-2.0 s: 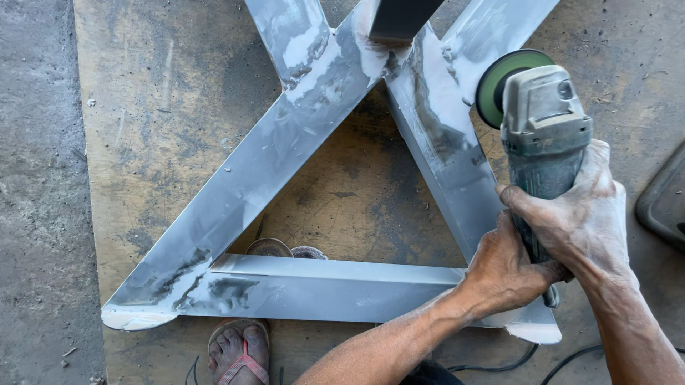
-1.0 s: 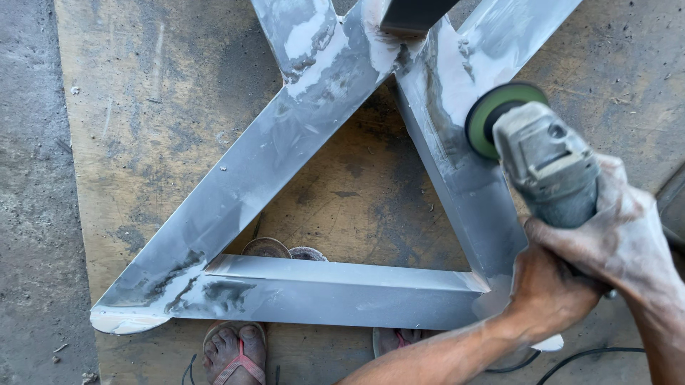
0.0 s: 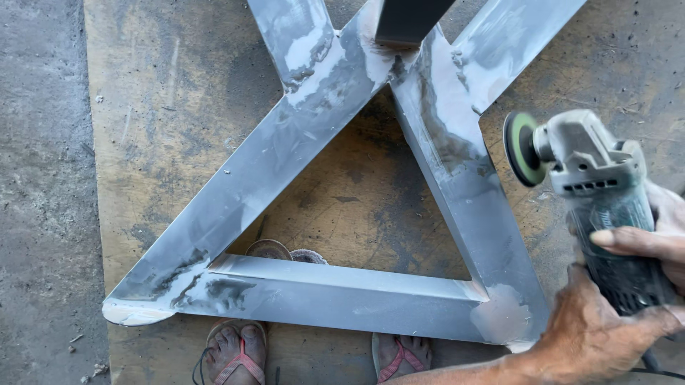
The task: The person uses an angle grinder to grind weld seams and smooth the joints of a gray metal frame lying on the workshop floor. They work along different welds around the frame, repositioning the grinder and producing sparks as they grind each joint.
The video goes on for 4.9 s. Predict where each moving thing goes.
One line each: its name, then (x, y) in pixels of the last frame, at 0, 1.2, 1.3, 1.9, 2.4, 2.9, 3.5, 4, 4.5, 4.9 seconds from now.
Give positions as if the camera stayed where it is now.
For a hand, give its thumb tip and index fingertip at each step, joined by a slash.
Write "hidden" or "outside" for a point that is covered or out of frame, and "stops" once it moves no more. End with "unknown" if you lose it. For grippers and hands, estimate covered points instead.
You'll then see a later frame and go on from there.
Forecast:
green and gray angle grinder: (599, 203) (601, 204) (600, 198) (593, 204) (605, 227) (572, 169) (594, 108) (590, 118) (585, 121) (582, 132)
left hand: (683, 309)/(602, 250) outside/(607, 248) outside/(615, 233) (679, 306)/(606, 259) outside/(644, 276) (633, 302)/(566, 243) (630, 240)/(597, 217) (631, 245)/(596, 214) (631, 254)/(603, 224) (635, 262)/(601, 226)
right hand: (589, 226)/(584, 183) (619, 217)/(572, 203) (619, 213)/(571, 195) (610, 217)/(572, 227) (625, 244)/(592, 250) (544, 216)/(600, 157) (553, 153)/(617, 111) (552, 158)/(621, 112) (546, 163)/(610, 120) (547, 175)/(607, 137)

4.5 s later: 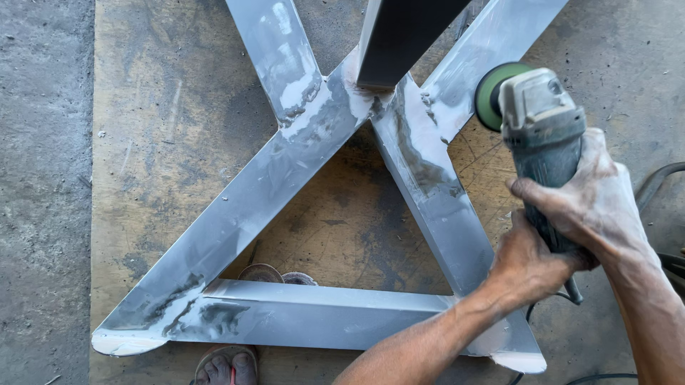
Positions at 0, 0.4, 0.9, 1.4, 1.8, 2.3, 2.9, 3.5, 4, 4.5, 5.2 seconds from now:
green and gray angle grinder: (543, 148) (542, 157) (540, 154) (550, 152) (543, 149) (537, 155) (546, 152) (545, 134) (475, 178) (537, 142) (559, 192)
left hand: (596, 265)/(570, 240) (600, 273)/(569, 242) (600, 270)/(574, 245) (601, 277)/(584, 254) (592, 273)/(579, 246) (593, 276)/(566, 234) (601, 277)/(581, 243) (595, 247)/(567, 229) (568, 263)/(515, 223) (597, 255)/(565, 232) (606, 312)/(544, 258)
right hand: (513, 185)/(564, 147) (516, 196)/(563, 161) (515, 194)/(561, 157) (519, 191)/(569, 157) (516, 187)/(562, 148) (510, 194)/(558, 155) (517, 193)/(564, 153) (517, 174)/(567, 139) (470, 221)/(497, 162) (515, 180)/(563, 142) (533, 234)/(597, 197)

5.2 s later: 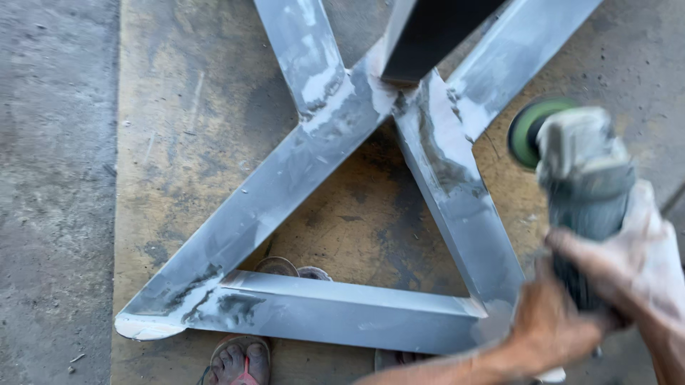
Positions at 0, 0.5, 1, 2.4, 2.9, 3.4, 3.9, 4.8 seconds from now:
green and gray angle grinder: (583, 195) (502, 196) (469, 138) (495, 188) (478, 169) (524, 177) (550, 182) (552, 181)
left hand: (627, 321)/(563, 262) (578, 297)/(519, 239) (532, 253)/(505, 210) (586, 298)/(512, 235) (572, 272)/(515, 217) (622, 300)/(536, 246) (637, 314)/(550, 250) (641, 312)/(553, 245)
right hand: (553, 236)/(625, 201) (484, 237)/(531, 183) (454, 185)/(495, 124) (480, 235)/(525, 181) (463, 213)/(506, 166) (499, 221)/(552, 169) (519, 226)/(577, 185) (511, 219)/(580, 178)

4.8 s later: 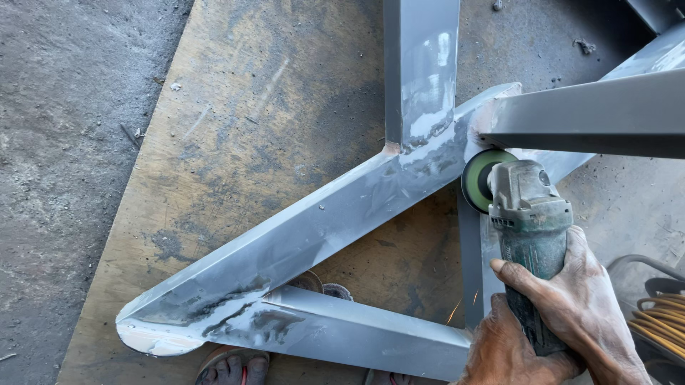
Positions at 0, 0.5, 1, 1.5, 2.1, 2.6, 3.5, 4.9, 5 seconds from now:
green and gray angle grinder: (530, 235) (535, 241) (507, 231) (506, 238) (510, 231) (490, 221) (511, 238) (509, 257) (504, 250)
left hand: (585, 355)/(513, 286) (583, 370)/(512, 304) (569, 355)/(507, 284) (573, 356)/(503, 277) (564, 354)/(510, 281) (549, 349)/(500, 279) (551, 361)/(509, 306) (530, 383)/(495, 313) (523, 372)/(482, 304)
right hand: (496, 261)/(546, 236) (505, 267)/(548, 255) (479, 262)/(524, 237) (479, 267)/(526, 238) (480, 256)/(524, 233) (466, 249)/(510, 229) (479, 261)/(524, 249) (475, 285)/(510, 267) (471, 273)/(504, 252)

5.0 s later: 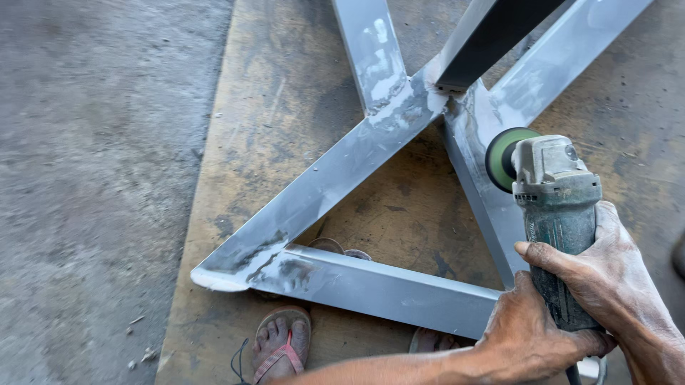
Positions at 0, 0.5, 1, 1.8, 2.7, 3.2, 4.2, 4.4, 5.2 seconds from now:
green and gray angle grinder: (558, 216) (524, 197) (538, 253) (488, 242) (503, 239) (518, 242) (537, 248) (541, 245) (545, 255)
left hand: (606, 347)/(550, 284) (577, 323)/(523, 294) unknown
right hand: (523, 247)/(568, 224) (494, 233)/(531, 197) (505, 291)/(563, 255) (445, 256)/(506, 251) (460, 264)/(506, 240) (481, 272)/(532, 255) (499, 274)/(549, 255) (503, 270)/(551, 254) (502, 274)/(557, 267)

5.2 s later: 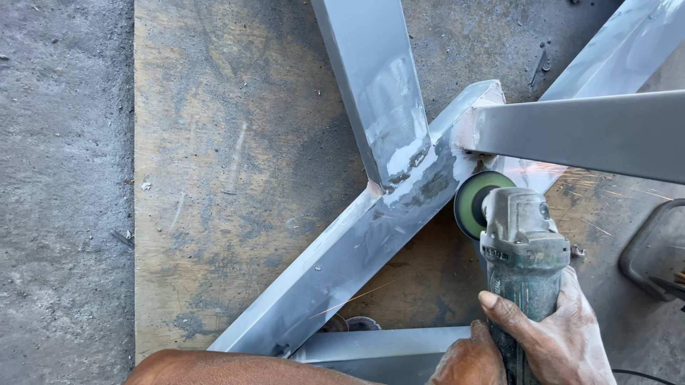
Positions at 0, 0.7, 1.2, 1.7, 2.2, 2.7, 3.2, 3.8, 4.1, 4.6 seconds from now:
green and gray angle grinder: (523, 269) (496, 280) (471, 268) (412, 221) (389, 197) (396, 199) (394, 196) (401, 202) (395, 194) (398, 196)
left hand: outside/(473, 313) outside/(457, 318) (408, 373)/(385, 265) (353, 292)/(358, 213) (332, 260)/(349, 176) (330, 257)/(345, 193) (333, 256)/(345, 190) (342, 260)/(354, 195) (335, 260)/(343, 198) (334, 260)/(347, 191)
right hand: (487, 291)/(526, 269) (462, 307)/(498, 276) (470, 307)/(447, 252) (440, 233)/(395, 190) (420, 194)/(376, 162) (423, 209)/(376, 168) (424, 200)/(376, 162) (431, 207)/(388, 169) (421, 199)/(372, 164) (426, 198)/(379, 165)

